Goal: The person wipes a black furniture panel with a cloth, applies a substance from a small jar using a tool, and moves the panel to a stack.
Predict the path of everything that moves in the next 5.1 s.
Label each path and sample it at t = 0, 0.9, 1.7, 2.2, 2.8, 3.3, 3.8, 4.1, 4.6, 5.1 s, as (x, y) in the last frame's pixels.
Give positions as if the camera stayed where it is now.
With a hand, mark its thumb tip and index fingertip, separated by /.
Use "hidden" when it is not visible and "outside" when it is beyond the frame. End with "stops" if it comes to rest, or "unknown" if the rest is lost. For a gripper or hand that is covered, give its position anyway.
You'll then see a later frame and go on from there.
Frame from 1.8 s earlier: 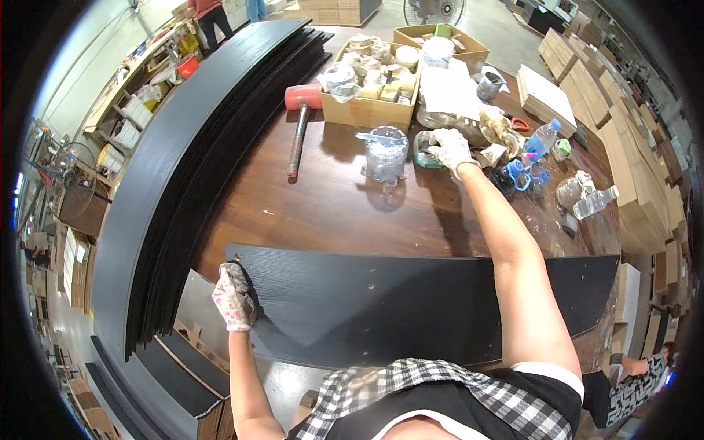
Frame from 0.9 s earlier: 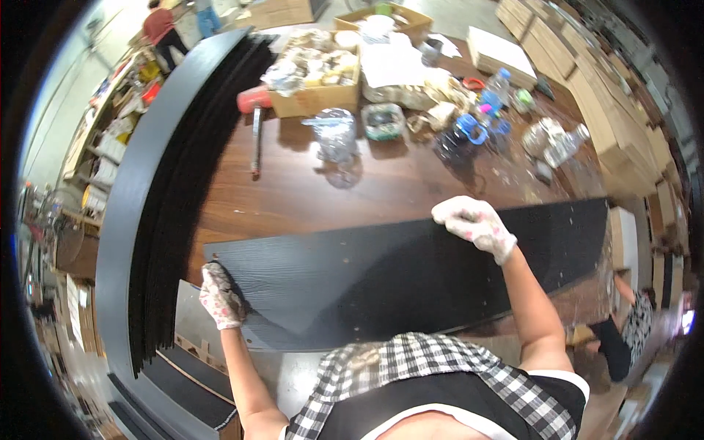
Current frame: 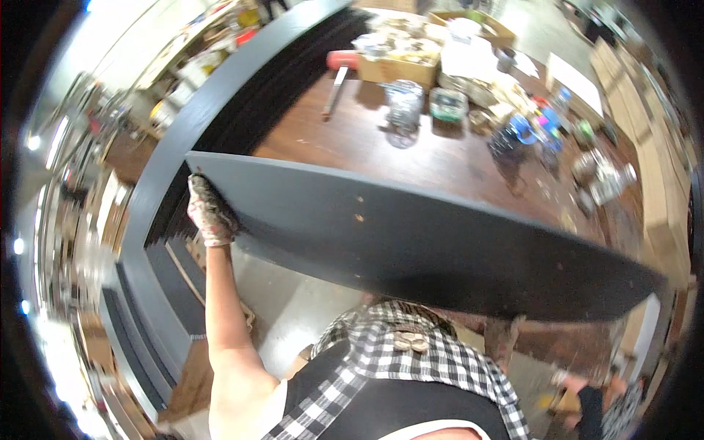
long black furniture panel: (424, 251) (248, 143) (232, 119) (240, 122) (226, 127) stops
dirty gray cloth: (218, 209) (143, 317) (128, 236) (129, 254) (201, 301) (248, 238) (310, 167) (326, 155) stops
left hand: (191, 178)/(204, 171) (123, 307)/(128, 301) (125, 228)/(128, 230) (109, 254)/(116, 253) (170, 295)/(176, 290) (206, 247)/(215, 244) (225, 202)/(239, 197) (236, 204)/(252, 196) (227, 205)/(233, 196) (202, 224)/(220, 215)
right hand: (518, 316)/(507, 307) (307, 135)/(311, 134) (269, 72)/(278, 81) (244, 67)/(250, 55) (154, 278)/(163, 291) (225, 223)/(218, 212) (279, 169)/(276, 135) (237, 204)/(249, 178) (247, 207)/(253, 208) (234, 203)/(238, 209)

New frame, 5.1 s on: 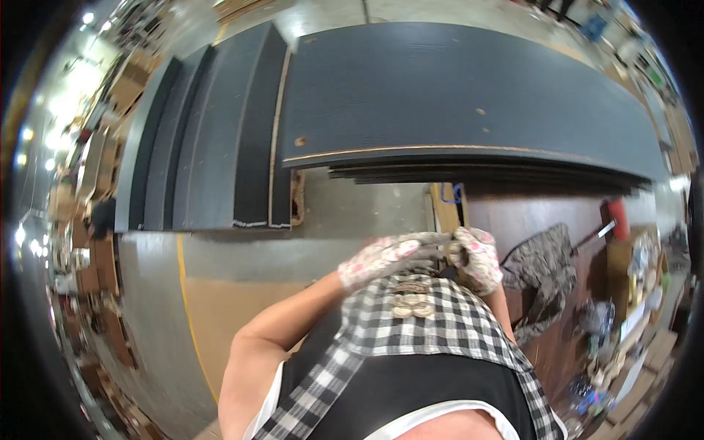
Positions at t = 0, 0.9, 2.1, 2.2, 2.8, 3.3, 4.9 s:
white glove with pink flowers: hidden hidden hidden hidden (439, 225) (540, 241) (550, 246)
left hand: (420, 245)/(440, 241) (433, 237)/(430, 247) (463, 182)/(482, 191) (472, 189)/(490, 195) (494, 235)/(504, 223) (466, 227)/(472, 218) (446, 264)/(452, 255)
right hand: (458, 232)/(452, 239) (440, 243)/(444, 251) (469, 221)/(462, 214) (473, 222)/(473, 215) (512, 211)/(508, 211) (565, 245)/(564, 242) (495, 279)/(473, 265)

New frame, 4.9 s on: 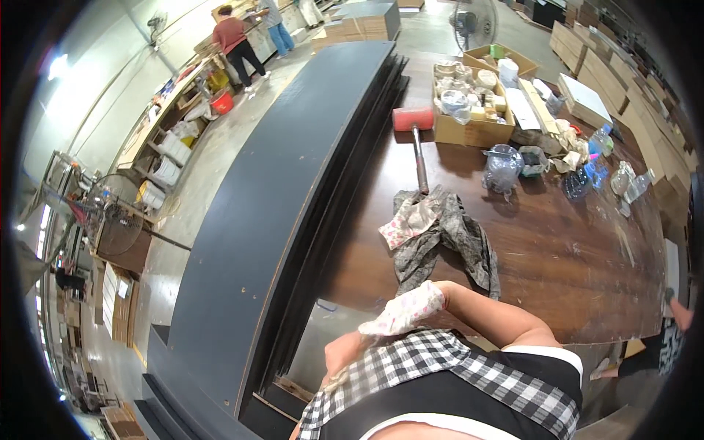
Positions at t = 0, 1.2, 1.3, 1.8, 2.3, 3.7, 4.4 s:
white glove with pink flowers: (405, 310) (347, 319) (342, 300) (445, 246) (463, 258) (446, 240) (446, 240)
clear cut-off plastic bottle: (502, 168) (502, 168) (502, 168) (502, 168) (501, 169) (550, 198) (569, 205)
small jar of black paste: hidden hidden hidden hidden hidden (491, 179) (467, 250)
thin dark scraper blade: (497, 154) (497, 154) (497, 154) hidden hidden hidden (516, 220)
left hand: (373, 339)/(371, 328) (334, 330)/(339, 326) (346, 311)/(351, 304) (400, 256)/(405, 227) (423, 263)/(445, 245) (485, 198)/(476, 165) (474, 268)/(464, 232)
right hand: (379, 324)/(370, 329) (485, 206)/(479, 205) (496, 189)/(497, 185) (487, 157)/(489, 150) (492, 174)/(510, 141) (559, 189)/(563, 183) (512, 237)/(511, 238)

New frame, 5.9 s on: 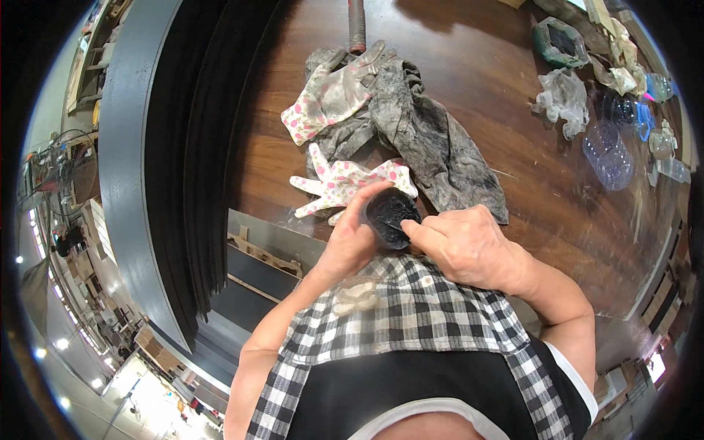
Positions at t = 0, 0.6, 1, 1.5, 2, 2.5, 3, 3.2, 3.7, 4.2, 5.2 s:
small jar of black paste: (392, 217) (394, 210) (393, 218) (389, 219) (387, 215) (385, 210) (389, 210) (385, 209) (378, 212) (386, 213) (391, 215)
thin dark scraper blade: (394, 225) (417, 196) (401, 214) (410, 215) (410, 221) (421, 212) (409, 198) (416, 192) (410, 203) (406, 200) (411, 209)
left hand: (379, 228)/(388, 181) (390, 222)/(383, 174) (361, 222)/(391, 180) (359, 218)/(387, 182) (356, 210)/(388, 180) (352, 203)/(383, 179) (353, 204)/(383, 179) (350, 204)/(383, 182) (340, 194)/(383, 180) (349, 196)/(386, 183) (356, 197)/(392, 181)
right hand: (429, 241)/(424, 231) (437, 216)/(434, 208) (431, 229)/(419, 209) (428, 213)/(417, 207) (425, 217)/(412, 212) (438, 205)/(428, 201) (425, 198)/(418, 191) (432, 193)/(422, 186) (424, 197)/(415, 192) (415, 192)/(405, 187) (426, 199)/(415, 195)

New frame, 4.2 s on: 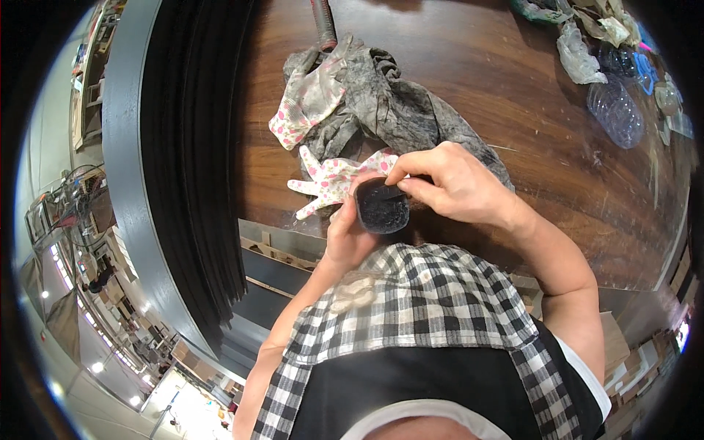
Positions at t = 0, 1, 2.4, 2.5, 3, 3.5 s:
small jar of black paste: (382, 206) (384, 207) (402, 186) (424, 190) (535, 190) (543, 190)
thin dark scraper blade: (391, 190) (398, 199) (525, 170) (545, 173) (556, 185) (556, 185)
left hand: (340, 193)/(379, 175) (344, 194)/(383, 173) (379, 207)/(406, 146) (408, 222)/(425, 144) (545, 224)/(525, 153) (560, 218)/(530, 159)
right hand: (402, 181)/(391, 177) (414, 187)/(403, 184) (526, 188)/(519, 173) (534, 183)/(532, 177) (640, 118)/(645, 116) unknown

